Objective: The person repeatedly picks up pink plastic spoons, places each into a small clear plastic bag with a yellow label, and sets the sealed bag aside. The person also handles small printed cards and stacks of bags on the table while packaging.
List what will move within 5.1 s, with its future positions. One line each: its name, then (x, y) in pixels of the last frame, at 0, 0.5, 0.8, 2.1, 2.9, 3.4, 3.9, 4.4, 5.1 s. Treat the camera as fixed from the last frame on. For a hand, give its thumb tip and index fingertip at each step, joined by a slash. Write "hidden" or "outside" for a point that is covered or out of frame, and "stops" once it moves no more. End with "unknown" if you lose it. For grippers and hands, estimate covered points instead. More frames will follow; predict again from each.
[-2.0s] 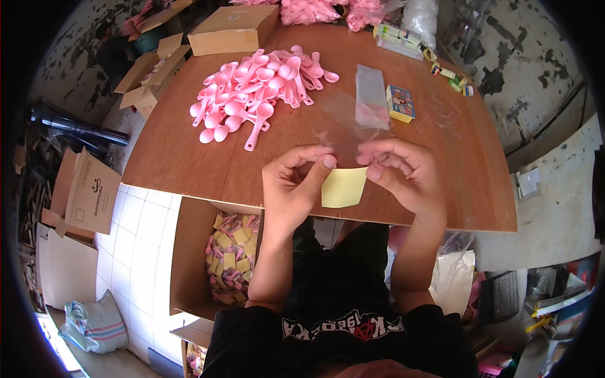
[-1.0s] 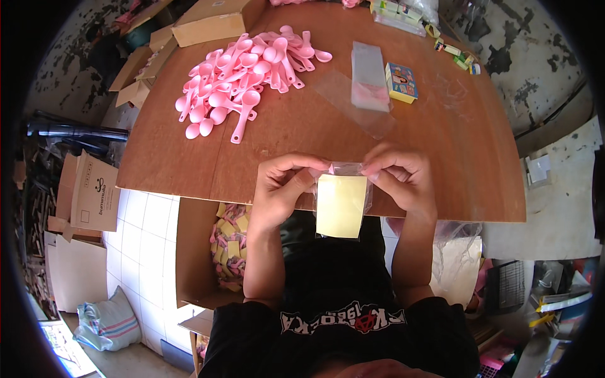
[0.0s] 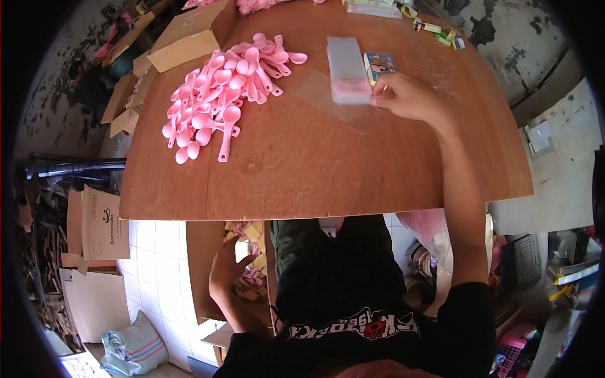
clear plastic bag: (333, 100) (328, 147) (300, 164) (313, 177) (318, 193) (330, 190) (267, 166) (281, 166) (320, 179)
yellow label card: hidden hidden hidden (322, 123) (322, 199) (298, 201) (278, 204) (288, 204) (319, 208)
pink plastic spoon: hidden hidden hidden hidden hidden hidden hidden (285, 64) (318, 146)
left hand: (249, 254)/(240, 234) (330, 167)/(316, 129) (307, 159)/(306, 145) (312, 169)/(315, 164) (333, 186)/(334, 171) (339, 195)/(322, 158) (288, 180)/(274, 157) (297, 179)/(284, 155) (336, 192)/(327, 166)
right hand: (380, 105)/(382, 95) (347, 151)/(346, 134) (367, 124)/(363, 113) (361, 104)/(358, 94) (341, 184)/(333, 176) (352, 189)/(331, 191) (281, 88)/(270, 81) (306, 74)/(294, 66) (325, 114)/(316, 112)

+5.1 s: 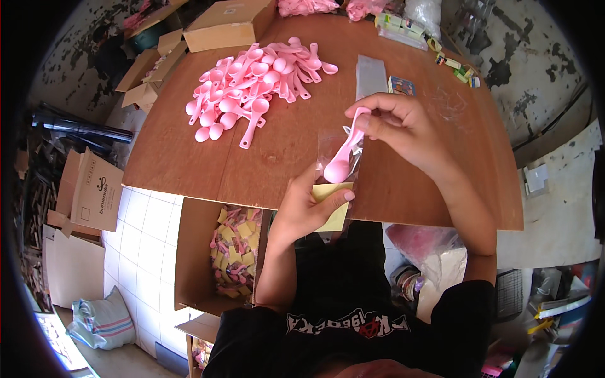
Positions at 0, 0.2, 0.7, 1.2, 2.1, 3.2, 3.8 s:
clear plastic bag: (337, 180) (337, 185) (352, 114) (350, 181) (338, 179) (336, 146) (340, 178)
yellow label card: (332, 206) (334, 207) (350, 131) (340, 206) (333, 208) (338, 173) (339, 196)
pink plastic spoon: (347, 146) (341, 168) (347, 121) (350, 183) (325, 186) (319, 151) (330, 171)
left hand: (350, 193)/(346, 169) (352, 193)/(346, 170) (334, 162)/(300, 118) (343, 164)/(345, 152) (317, 163)/(317, 145) (341, 159)/(328, 122) (319, 162)/(330, 153)
right hand: (359, 120)/(350, 117) (347, 146)/(348, 137) (368, 117)/(364, 103) (362, 164)/(360, 147) (499, 98)/(493, 94) (346, 129)/(346, 114) (357, 160)/(352, 154)

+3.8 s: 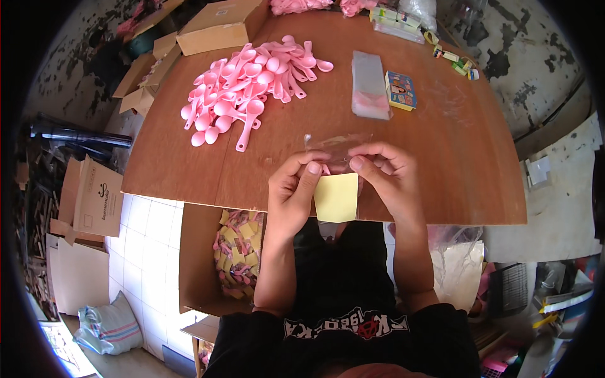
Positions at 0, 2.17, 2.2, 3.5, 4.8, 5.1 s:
clear plastic bag: hidden (363, 85) (366, 85) (335, 157) (296, 164) (300, 165)
clear plastic bag: hidden hidden hidden (345, 143) (329, 131) (329, 131)
left hand: (315, 164)/(326, 154) (262, 262)/(255, 238) (271, 261)/(264, 237) (329, 168)/(329, 147) (286, 164)/(278, 147) (299, 162)/(289, 145)
right hand: (354, 160)/(349, 153) (372, 94)/(372, 93) (373, 94)/(373, 93) (354, 163)/(355, 160) (412, 94)/(412, 88) (430, 88)/(432, 83)

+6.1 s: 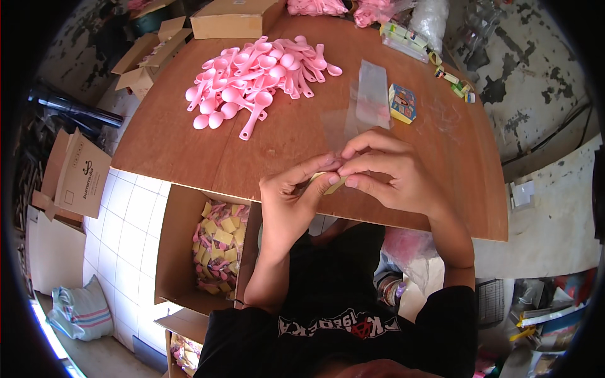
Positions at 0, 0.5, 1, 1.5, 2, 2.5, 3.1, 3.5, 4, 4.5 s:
clear plastic bag: (333, 175) (328, 197) (333, 189) (341, 183) (343, 183) (326, 179) (316, 185) (287, 167) (293, 168) (311, 176)
yellow label card: (330, 181) (329, 203) (327, 195) (326, 192) (324, 190) (323, 188) (312, 208) (286, 203) (292, 203) (310, 203)
pink plastic spoon: hidden hidden hidden hidden hidden hidden hidden hidden (322, 74) (314, 147)
left hand: (333, 176)/(329, 155) (336, 182)/(336, 169) (331, 174)/(330, 163) (325, 178)/(324, 165) (328, 178)/(327, 167) (327, 187)/(324, 159) (327, 188)/(317, 154) (296, 174)/(282, 148) (303, 174)/(289, 146) (327, 177)/(314, 147)
right hand: (353, 181)/(347, 171) (345, 191)/(340, 181) (340, 192)/(335, 180) (337, 195)/(333, 185) (337, 206)/(332, 192) (347, 173)/(342, 165) (333, 184)/(320, 178) (306, 85)/(288, 80) (325, 71)/(331, 58) (321, 136)/(327, 114)

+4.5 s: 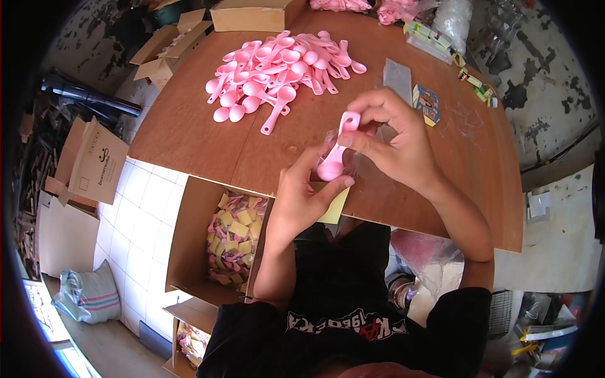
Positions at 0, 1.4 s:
clear plastic bag: (333, 175) (384, 192)
left hand: (349, 178)/(337, 146) (377, 188)/(385, 166)
right hand: (346, 136)/(353, 114) (405, 175)/(411, 169)

